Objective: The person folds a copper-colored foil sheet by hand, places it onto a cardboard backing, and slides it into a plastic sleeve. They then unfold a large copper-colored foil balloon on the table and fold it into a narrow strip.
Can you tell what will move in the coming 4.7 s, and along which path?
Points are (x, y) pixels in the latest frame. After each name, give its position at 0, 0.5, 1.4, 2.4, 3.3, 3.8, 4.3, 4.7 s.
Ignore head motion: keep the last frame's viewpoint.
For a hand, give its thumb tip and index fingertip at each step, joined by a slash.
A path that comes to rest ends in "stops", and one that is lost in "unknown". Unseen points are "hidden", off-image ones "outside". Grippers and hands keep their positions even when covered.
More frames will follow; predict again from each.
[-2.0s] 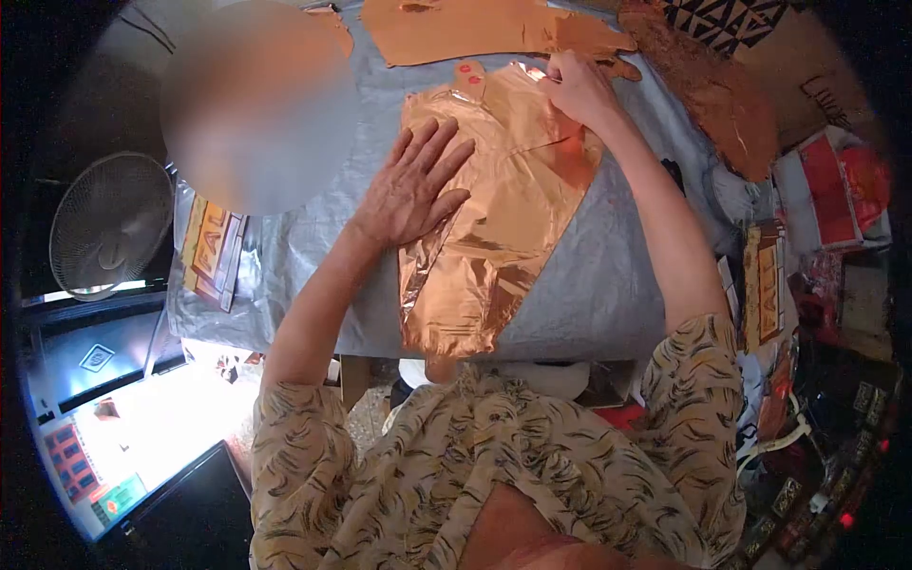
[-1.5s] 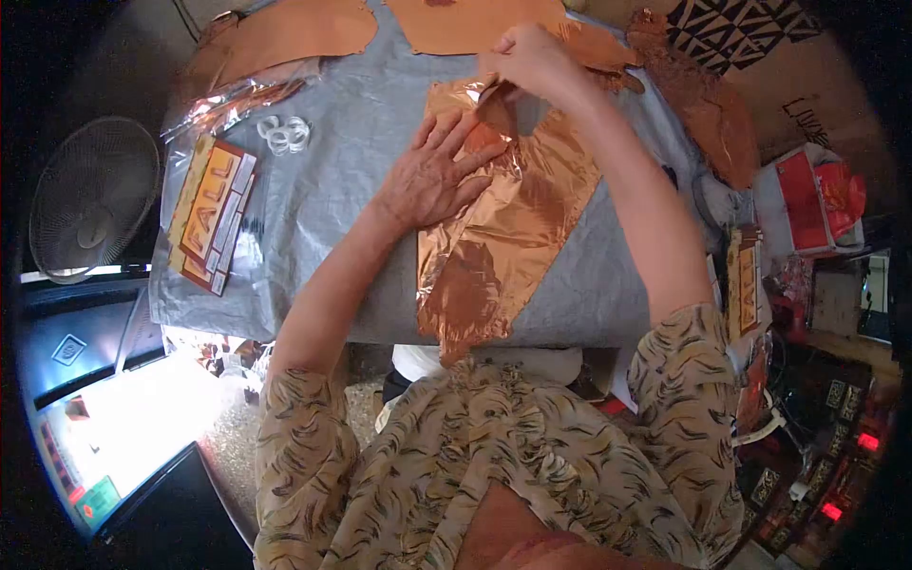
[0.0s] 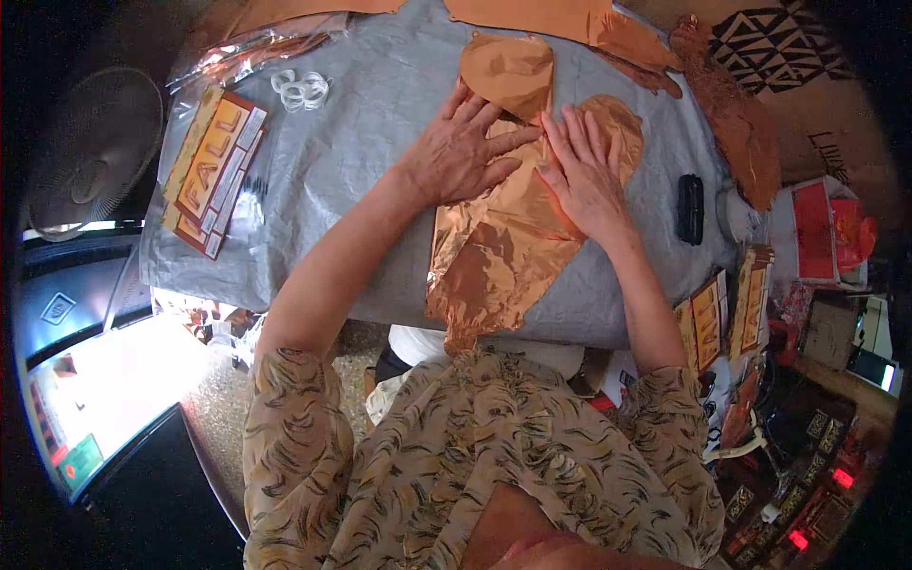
left hand: (516, 161)/(537, 130) (508, 156)/(526, 112) (518, 161)/(541, 132) (518, 155)/(534, 132) (522, 153)/(544, 129) stops
right hand: (541, 166)/(549, 116) (543, 166)/(547, 118) (554, 136)/(549, 103) (547, 79)/(552, 50) (538, 95)/(553, 51) (539, 116)/(558, 52) (543, 67)/(579, 47) (557, 52)/(578, 63)

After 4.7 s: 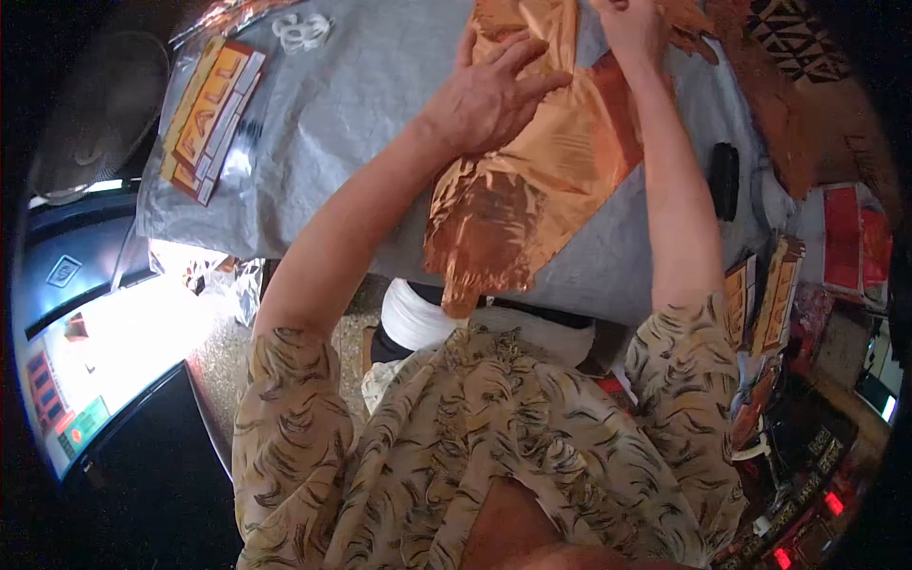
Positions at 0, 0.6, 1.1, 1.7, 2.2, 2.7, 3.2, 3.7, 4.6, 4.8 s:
copper foil balloon: (530, 147) (531, 161) (536, 159) (525, 156) (509, 149) (513, 150) (506, 150) (505, 151) stops
left hand: (536, 98)/(566, 77) (541, 99)/(568, 81) (543, 103)/(573, 80) (540, 98)/(564, 80) (541, 106)/(562, 67) (522, 105)/(541, 69) (537, 108)/(563, 67) (528, 99)/(542, 64) (573, 61)/(567, 37) (574, 75)/(566, 45)
right hand: outside/(606, 13) (444, 296)/(425, 245) (652, 154)/(671, 159) (637, 111)/(646, 120) (575, 93)/(555, 70) (562, 118)/(588, 84) (535, 113)/(575, 78) (525, 108)/(560, 78) (510, 115)/(550, 73) (496, 124)/(527, 77)

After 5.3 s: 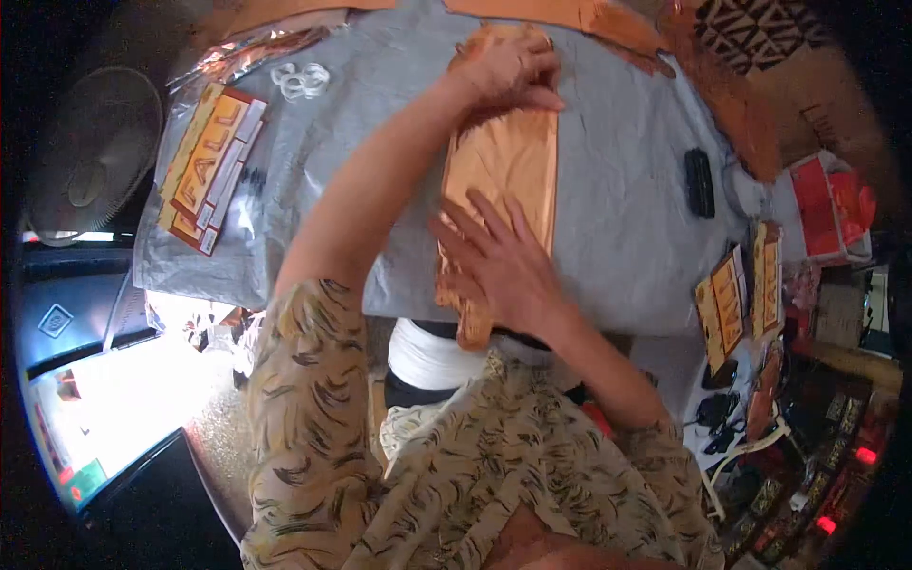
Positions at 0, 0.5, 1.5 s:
left hand: (558, 111)/(549, 81) (552, 101)/(545, 76) (465, 49)/(453, 56)
right hand: (448, 279)/(442, 218) (487, 142)/(545, 97) (486, 149)/(533, 107)

